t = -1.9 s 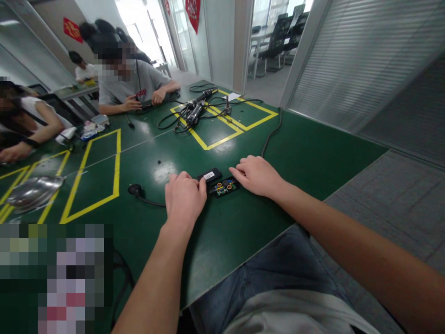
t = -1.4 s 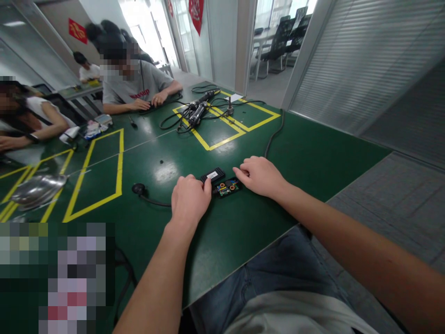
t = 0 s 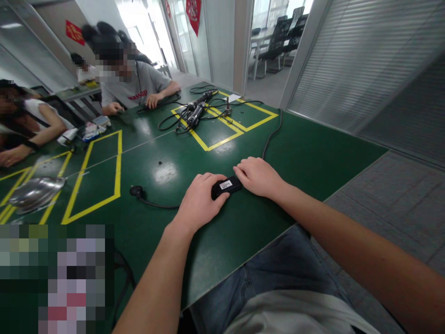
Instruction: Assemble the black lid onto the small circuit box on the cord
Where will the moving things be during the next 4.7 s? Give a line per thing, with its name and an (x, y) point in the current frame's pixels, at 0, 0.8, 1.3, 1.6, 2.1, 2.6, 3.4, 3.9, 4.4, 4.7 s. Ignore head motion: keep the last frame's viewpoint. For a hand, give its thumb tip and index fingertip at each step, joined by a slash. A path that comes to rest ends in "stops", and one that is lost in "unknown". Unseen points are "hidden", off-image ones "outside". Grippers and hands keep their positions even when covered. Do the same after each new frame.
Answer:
black plastic lid with white label: (226, 186) (227, 186) (208, 176) (207, 176) (209, 176) (211, 176) (232, 185) (227, 178) (208, 176) (209, 176)
left hand: (224, 194)/(227, 181) (225, 193)/(228, 182) (204, 180)/(202, 171) (207, 179)/(201, 193) (211, 180)/(206, 191) (215, 184)/(210, 174) (230, 193)/(234, 181) (224, 185)/(227, 175) (208, 177)/(205, 191) (210, 178)/(205, 191)
right hand: (232, 169)/(238, 178) (233, 169)/(239, 178) (232, 169)/(239, 180) (232, 169)/(240, 180) (237, 166)/(246, 179) (237, 169)/(248, 180) (238, 166)/(239, 174) (237, 167)/(240, 175) (233, 168)/(240, 180) (235, 166)/(243, 178)

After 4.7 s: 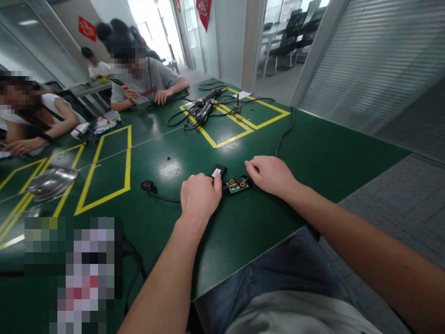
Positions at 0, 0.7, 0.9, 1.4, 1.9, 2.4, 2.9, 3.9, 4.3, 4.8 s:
black plastic lid with white label: (216, 173) (218, 174) (234, 176) (238, 184) (219, 174) (219, 173) (219, 173) (236, 181) (213, 173) (212, 172)
left hand: (217, 175)/(212, 188) (216, 179)/(213, 165) (230, 182)/(233, 169) (235, 192)/(239, 179) (214, 179)/(213, 173) (217, 177)/(212, 190) (217, 179)/(215, 181) (232, 186)/(235, 175) (209, 177)/(210, 178) (217, 178)/(212, 189)

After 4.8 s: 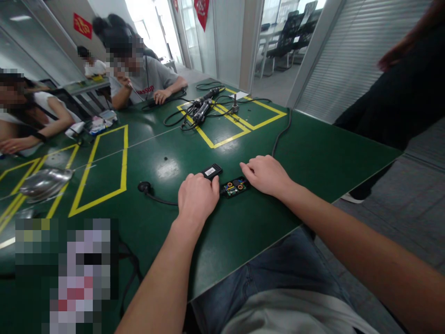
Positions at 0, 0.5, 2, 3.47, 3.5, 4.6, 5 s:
black plastic lid with white label: (210, 173) (210, 173) (237, 185) (217, 174) (217, 175) (236, 184) (236, 184)
left hand: (215, 178)/(210, 189) (216, 180)/(210, 189) (235, 193)/(237, 175) (219, 180)/(214, 192) (219, 180)/(214, 192) (235, 191)/(236, 178) (235, 192)/(236, 178)

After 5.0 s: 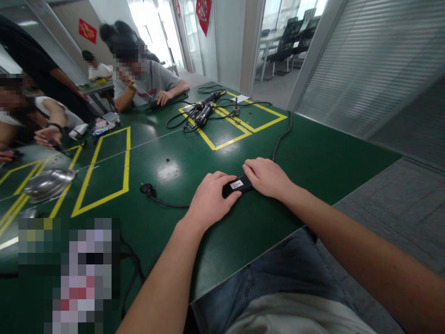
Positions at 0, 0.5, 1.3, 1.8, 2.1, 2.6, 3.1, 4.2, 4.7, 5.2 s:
black plastic lid with white label: (237, 186) (237, 186) (238, 187) (234, 180) (216, 176) stops
left hand: (236, 193)/(237, 179) (236, 192)/(237, 180) (237, 194)/(238, 181) (232, 185)/(234, 177) (214, 181)/(212, 168) (219, 179)/(213, 189) (220, 180)/(215, 191) stops

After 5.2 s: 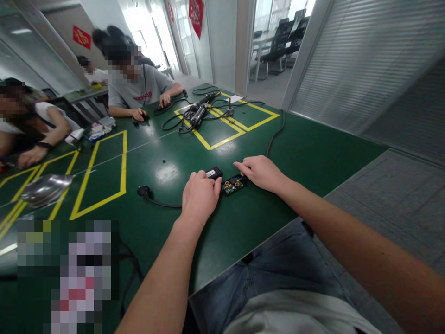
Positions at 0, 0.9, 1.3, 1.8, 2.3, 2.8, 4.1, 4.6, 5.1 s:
black plastic lid with white label: (211, 174) (211, 174) (229, 177) (233, 184) (234, 185) (234, 184) (214, 174) stops
left hand: (219, 178)/(215, 189) (214, 180)/(211, 170) (228, 183)/(227, 169) (232, 192)/(234, 177) (233, 193)/(234, 178) (233, 192)/(234, 177) (208, 176)/(206, 183) (211, 174)/(209, 190) (212, 177)/(208, 193)
right hand: (231, 162)/(243, 178) (231, 169)/(244, 179) (236, 163)/(239, 172) (233, 167)/(239, 175) (232, 170)/(241, 176) (236, 165)/(241, 176) (237, 160)/(244, 175) (240, 156)/(247, 174) (237, 162)/(246, 177)

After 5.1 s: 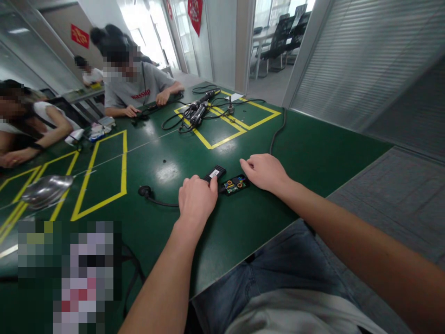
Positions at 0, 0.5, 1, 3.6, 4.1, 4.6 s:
black plastic lid with white label: (215, 174) (214, 175) (232, 177) (236, 184) stops
left hand: (213, 177)/(209, 192) (216, 178)/(207, 187) (230, 182)/(230, 168) (235, 189)/(235, 179) stops

